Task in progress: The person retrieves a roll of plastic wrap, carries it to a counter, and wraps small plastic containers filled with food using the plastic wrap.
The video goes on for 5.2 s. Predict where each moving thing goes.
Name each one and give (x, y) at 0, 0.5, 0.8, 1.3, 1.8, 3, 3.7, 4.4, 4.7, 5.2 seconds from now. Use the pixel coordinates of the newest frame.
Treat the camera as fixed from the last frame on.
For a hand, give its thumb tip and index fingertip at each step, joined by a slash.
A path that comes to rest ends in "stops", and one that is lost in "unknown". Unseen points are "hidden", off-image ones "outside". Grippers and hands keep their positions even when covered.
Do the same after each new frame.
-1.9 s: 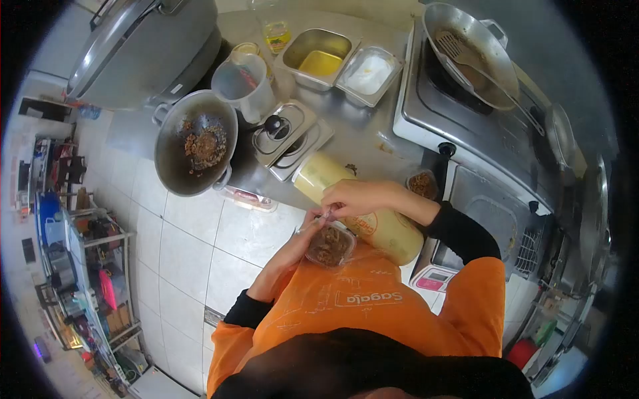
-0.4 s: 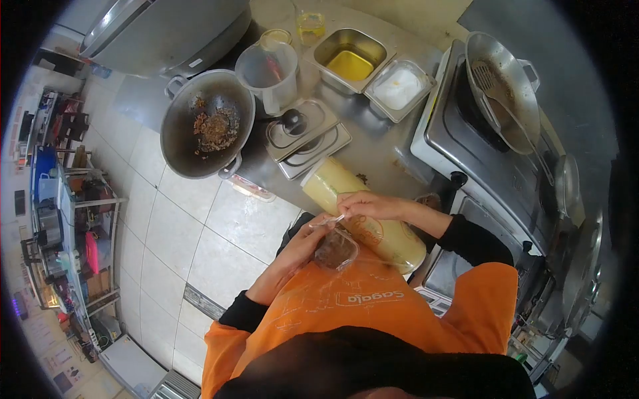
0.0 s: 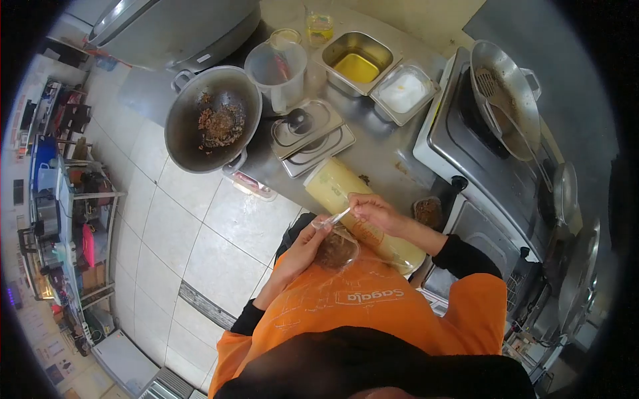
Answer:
small plastic food container: (335, 248) (328, 254) (325, 255) (325, 252) (325, 252) (331, 248) (321, 241) (321, 239) (314, 241) (305, 239)
left hand: (326, 224)/(336, 224) (314, 233)/(324, 232) (309, 233)/(321, 232) (312, 229)/(325, 228) (313, 231)/(326, 230) (333, 225)/(342, 223) (314, 216)/(326, 215) (308, 215)/(320, 215) (301, 216)/(311, 218) (288, 216)/(301, 218)
right hand: (353, 211)/(356, 218) (353, 210)/(355, 217) (350, 211)/(349, 215) (350, 235)/(349, 229) (356, 225)/(360, 222) (335, 191)/(331, 193) (355, 231)/(352, 226) (371, 253)/(375, 248) (375, 254)/(369, 249) (371, 266)/(370, 259)

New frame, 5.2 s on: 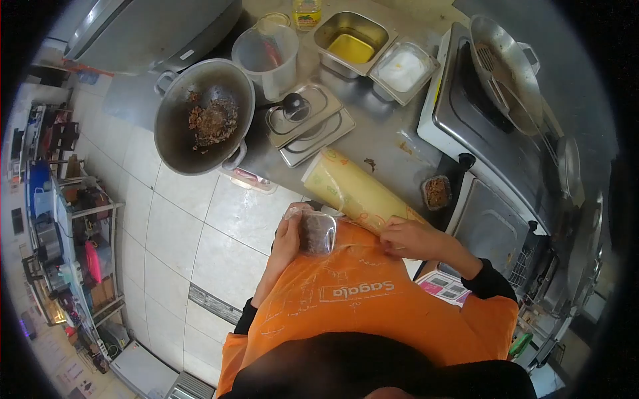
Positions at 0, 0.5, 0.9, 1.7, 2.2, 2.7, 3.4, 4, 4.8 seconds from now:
yellow plastic wrap roll: (364, 200) (374, 189) (379, 192) (384, 205) (382, 200) (385, 203) (386, 202) (391, 192) (392, 182)
small plastic food container: (316, 232) (323, 223) (347, 225) (369, 255) (388, 293) (406, 305) (411, 309) (359, 247) (325, 183)
left hand: (296, 210)/(310, 211) (302, 203)/(317, 199) (328, 211)/(340, 208) (391, 231)/(421, 215) (393, 229)/(425, 211) (398, 231)/(429, 215) (399, 228)/(429, 213) (410, 212)/(425, 202) (397, 166)/(395, 155)
right hand: (388, 254)/(386, 248) (381, 222)/(378, 214) (388, 226)/(385, 215) (377, 250)/(387, 237) (398, 291)/(407, 280) (419, 307)/(430, 297) (423, 313)/(430, 305) (385, 252)/(380, 239) (339, 213)/(344, 204)

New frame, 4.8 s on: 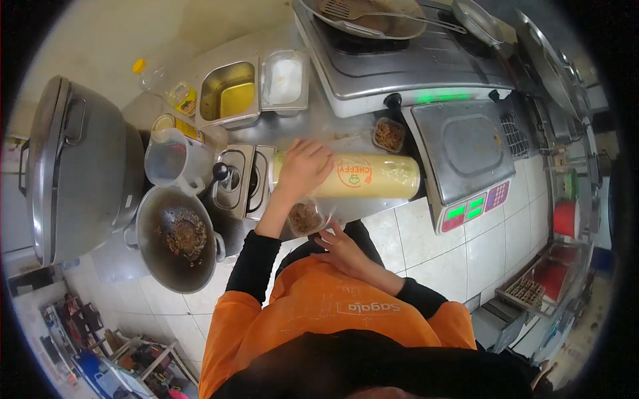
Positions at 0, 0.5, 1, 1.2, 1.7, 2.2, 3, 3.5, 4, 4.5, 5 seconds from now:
small plastic food container: (307, 216) (307, 216) (307, 216) (307, 216) (307, 216) (307, 216) (307, 216) (307, 216) (307, 216) (288, 219) (281, 231)
left hand: (335, 162)/(327, 155) (322, 189)/(315, 182) (312, 186)/(306, 183) (309, 179)/(303, 181) (289, 178)/(287, 178) (242, 169)/(248, 172) (272, 155)/(271, 159) (222, 151)/(223, 160) (251, 216)/(251, 218) (275, 229)/(275, 230) (259, 243)/(258, 243)
right hand: (325, 233)/(327, 221) (333, 185)/(328, 158) (329, 182)/(328, 166) (325, 182)/(326, 166) (324, 186)/(325, 176) (324, 187)/(321, 173) (288, 167)/(281, 153) (287, 162)/(282, 151) (289, 190)/(280, 182) (285, 204)/(277, 199) (275, 213)/(267, 207)

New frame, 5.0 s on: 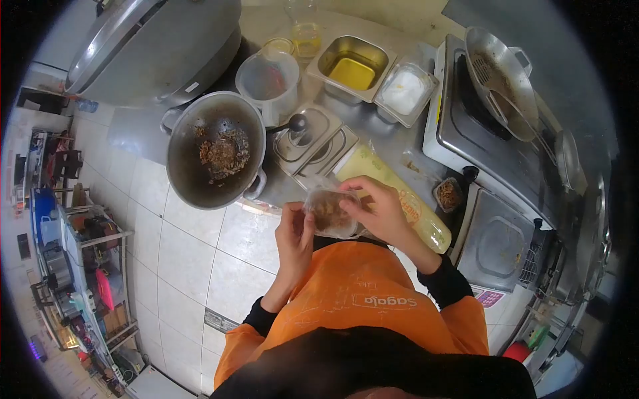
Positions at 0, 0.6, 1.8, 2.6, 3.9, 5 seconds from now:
yellow plastic wrap roll: (393, 198) (393, 198) (393, 198) (393, 198) (373, 228) (363, 232)
small plastic food container: (330, 212) (349, 216) (518, 264) (500, 260) stops
small plastic food container: (448, 195) (448, 195) (448, 195) (448, 195) (448, 197) (397, 190)
left hand: (309, 211)/(307, 210) (323, 216)/(320, 209) (503, 287)/(503, 285) (517, 232)/(519, 231) (312, 184)/(320, 183) (334, 186)/(342, 177)
right hand: (347, 198)/(344, 188) (379, 204)/(367, 188) (529, 282)/(529, 267) (519, 299)/(522, 292) (441, 208)/(465, 181) (343, 187)/(348, 184)

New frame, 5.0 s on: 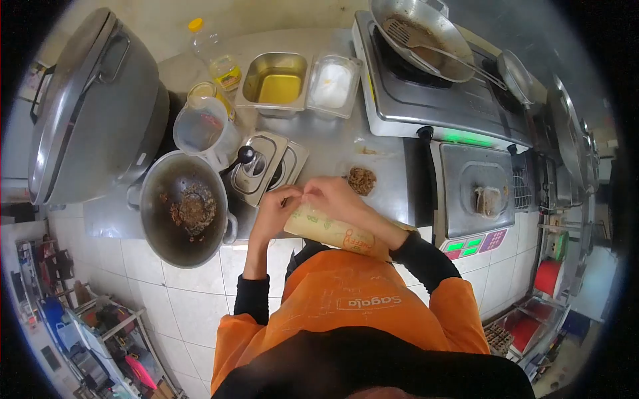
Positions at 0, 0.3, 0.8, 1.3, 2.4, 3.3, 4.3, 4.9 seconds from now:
yellow plastic wrap roll: (344, 231) (348, 233) (354, 229) (351, 228) (352, 233) (348, 238) (356, 233) (356, 218)
left hand: (298, 201)/(303, 191) (302, 195)/(305, 192) (303, 193)/(303, 190) (303, 196)/(302, 192) (301, 213)/(300, 212) (304, 203)/(303, 200) (308, 198)/(312, 202) (331, 155)/(326, 143)
right hand: (306, 200)/(310, 195) (317, 217)/(314, 213) (326, 212)/(316, 198) (335, 205)/(341, 211) (343, 210)/(343, 221) (384, 241)/(389, 241) (420, 238)/(426, 239) (440, 178)/(451, 179)

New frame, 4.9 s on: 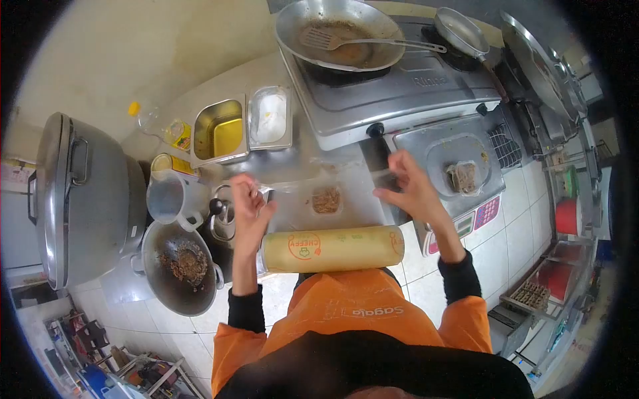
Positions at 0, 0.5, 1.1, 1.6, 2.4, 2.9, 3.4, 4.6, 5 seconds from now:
small plastic food container: (326, 200) (326, 200) (326, 200) (327, 194) (318, 187) (317, 196) (324, 214) (333, 245) (336, 243)
left hand: (268, 196)/(259, 186) (298, 184)/(294, 166) (303, 188)/(296, 190) (312, 184)/(313, 191) (304, 180)/(307, 182) (301, 211)/(294, 197) (306, 237)/(303, 231) (326, 274)/(299, 245) (307, 284)/(311, 276)
right hand: (382, 182)/(395, 178) (361, 177)/(357, 164) (346, 183)/(350, 184) (346, 183)/(340, 184) (311, 170)/(306, 169) (307, 183)/(300, 185) (314, 196)/(307, 203) (341, 268)/(326, 223) (342, 265)/(328, 225)

